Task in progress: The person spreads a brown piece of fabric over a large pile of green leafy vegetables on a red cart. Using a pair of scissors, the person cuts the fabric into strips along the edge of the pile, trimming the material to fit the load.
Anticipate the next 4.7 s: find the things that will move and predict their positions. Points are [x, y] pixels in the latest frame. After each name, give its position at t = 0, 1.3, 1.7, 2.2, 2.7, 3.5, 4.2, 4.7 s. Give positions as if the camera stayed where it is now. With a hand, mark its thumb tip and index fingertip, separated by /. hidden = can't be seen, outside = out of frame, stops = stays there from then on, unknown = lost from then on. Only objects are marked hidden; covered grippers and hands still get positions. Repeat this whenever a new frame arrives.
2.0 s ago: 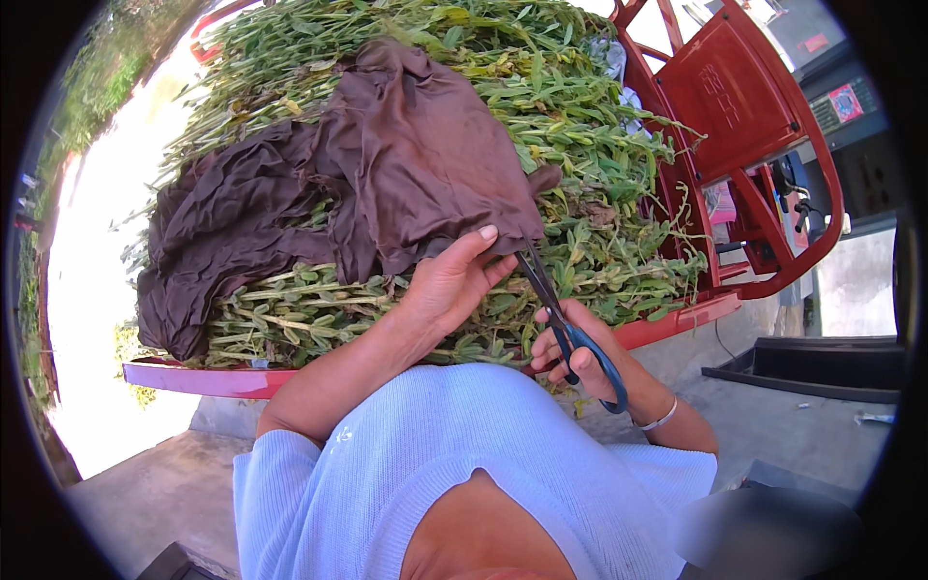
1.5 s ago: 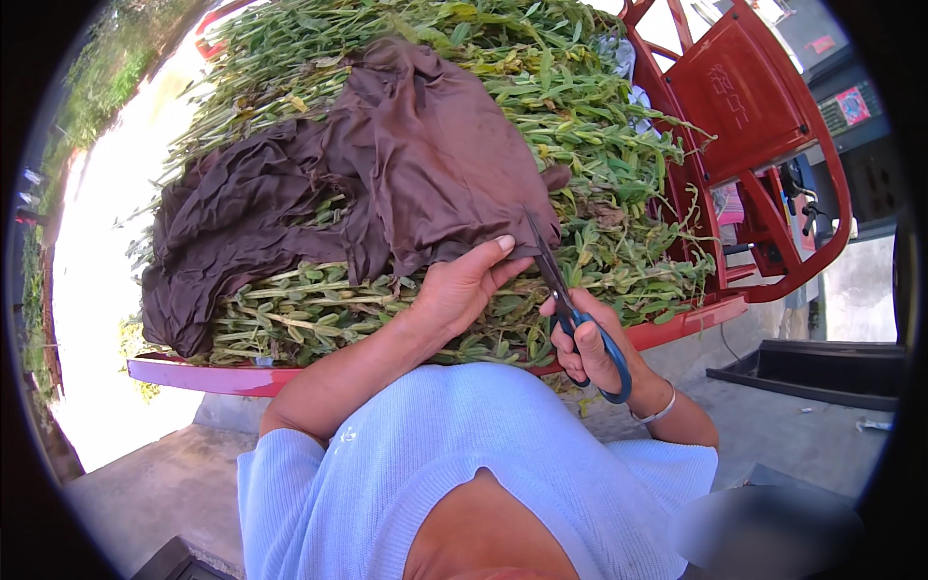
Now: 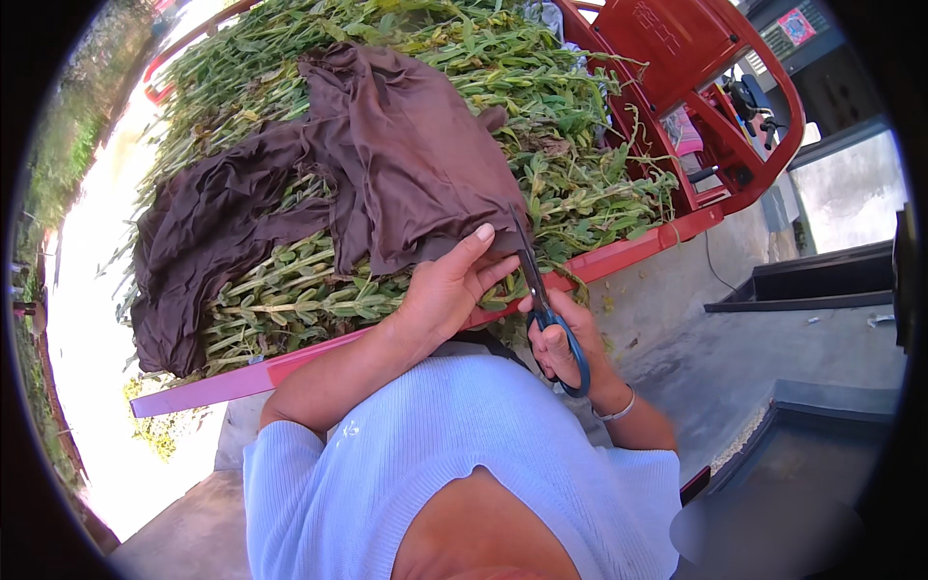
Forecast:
blue-handled scissors: [544, 309] [542, 338] [524, 318] [529, 303] [528, 300] [519, 314] [515, 320] [524, 311]
left hand: [479, 228]/[497, 227] [449, 252]/[455, 250] [451, 252]/[457, 252] [454, 251]/[459, 257] [460, 278]/[481, 285] [464, 236]/[448, 241] [465, 246]/[448, 244] [415, 222]/[414, 215]
right hand: [550, 333]/[527, 310] [583, 381]/[524, 341] [536, 346]/[504, 313] [531, 339]/[507, 297] [533, 328]/[506, 297] [512, 363]/[496, 296] [485, 364]/[498, 303] [516, 346]/[505, 306]

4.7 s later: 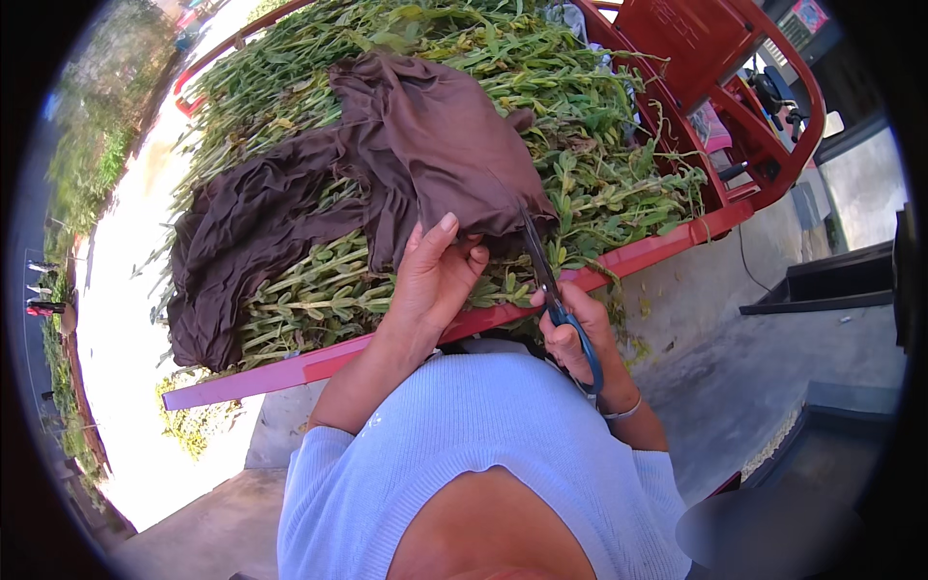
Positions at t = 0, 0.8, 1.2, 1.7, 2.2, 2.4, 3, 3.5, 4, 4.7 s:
blue-handled scissors: [555, 304] [546, 314] [550, 304] [558, 309] [554, 315] [561, 306] [550, 330] [542, 313] [545, 322] [552, 318]
left hand: [447, 220]/[447, 213] [477, 236]/[468, 213] [437, 212]/[459, 213] [463, 229]/[474, 231] [467, 222]/[470, 218] [479, 241]/[470, 220] [490, 257]/[467, 198] [501, 265]/[482, 206] [499, 269]/[480, 207] [495, 266]/[490, 224]
right hand: [547, 338]/[537, 301] [544, 356]/[522, 303] [544, 336]/[530, 302] [550, 342]/[539, 303] [520, 356]/[541, 301] [548, 344]/[546, 295] [558, 393]/[528, 317] [551, 359]/[527, 310] [551, 368]/[524, 313] [560, 368]/[533, 311]

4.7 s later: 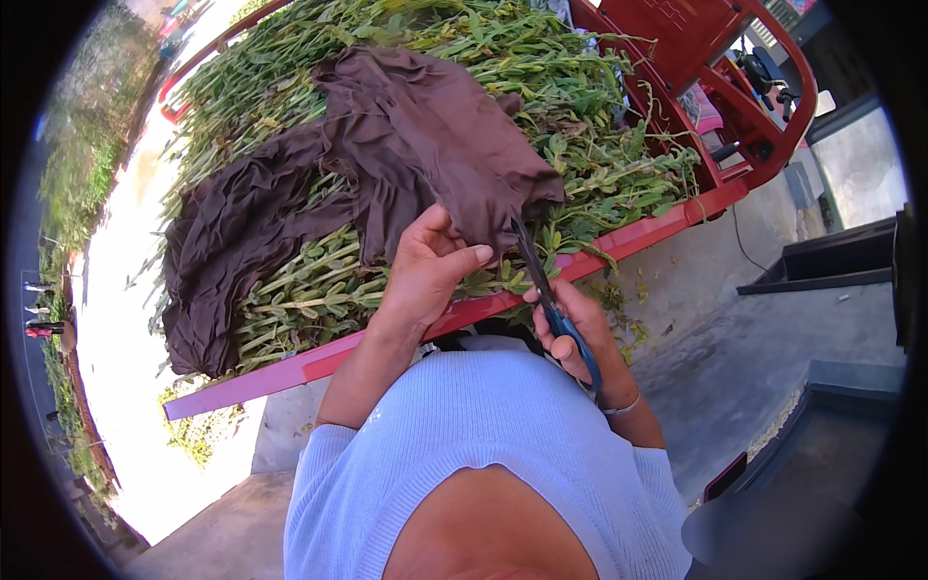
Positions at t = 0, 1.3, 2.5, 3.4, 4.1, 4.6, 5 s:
blue-handled scissors: [550, 304] [544, 312] [584, 277] [521, 75] [559, 322] [550, 327] [549, 311]
brown fabric: [396, 159] [393, 162] [374, 152] [346, 178] [395, 198] [382, 189] [380, 190]
left hand: [488, 254]/[481, 212] [486, 243]/[471, 190] [445, 258]/[418, 224] [373, 276]/[370, 265] [428, 341]/[418, 330] [409, 305]/[404, 286] [421, 301]/[415, 291]
right hand: [561, 355]/[530, 298] [542, 368]/[529, 310] [598, 323]/[564, 279] [519, 84]/[526, 60] [548, 364]/[545, 319] [544, 343]/[543, 340] [547, 321]/[549, 335]

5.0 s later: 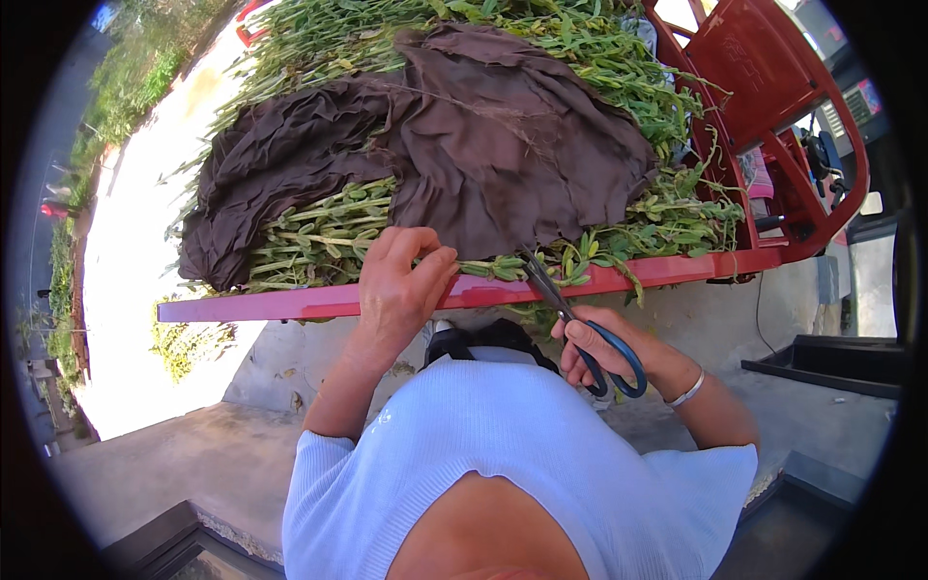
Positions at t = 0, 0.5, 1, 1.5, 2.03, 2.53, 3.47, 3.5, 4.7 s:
blue-handled scissors: [568, 315] [579, 319] [572, 325] [567, 339] [553, 320] [558, 316] [564, 310] [563, 308] [562, 327]
brown fabric: [442, 149] [466, 151] [460, 150] [466, 148] [471, 147] [470, 148] [454, 145] [452, 143] [448, 153]
left hand: [449, 269]/[447, 256] [484, 257]/[501, 223] [488, 240]/[500, 229] [490, 229]/[492, 226] [495, 255]/[507, 241] [493, 264]/[510, 248] [486, 250]/[537, 269] [481, 240]/[534, 264] [520, 260]/[529, 267]
right hand: [565, 322]/[560, 339] [574, 325]/[565, 339] [564, 330]/[560, 347] [559, 351]/[551, 353] [542, 326]/[534, 328] [557, 323]/[534, 320] [581, 333]/[546, 317] [581, 334]/[545, 318] [552, 352]/[549, 320]

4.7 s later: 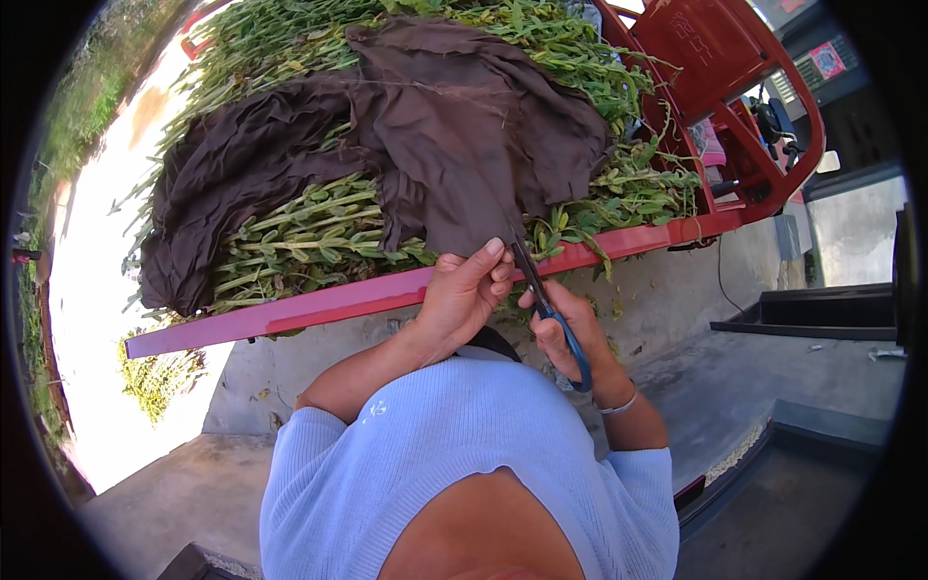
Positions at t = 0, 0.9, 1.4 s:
blue-handled scissors: [544, 304] [537, 323] [529, 315]
left hand: [492, 243]/[502, 249] [464, 239]/[476, 257] [470, 243]/[482, 248]
right hand: [541, 330]/[527, 301] [543, 366]/[512, 315] [523, 340]/[509, 308]

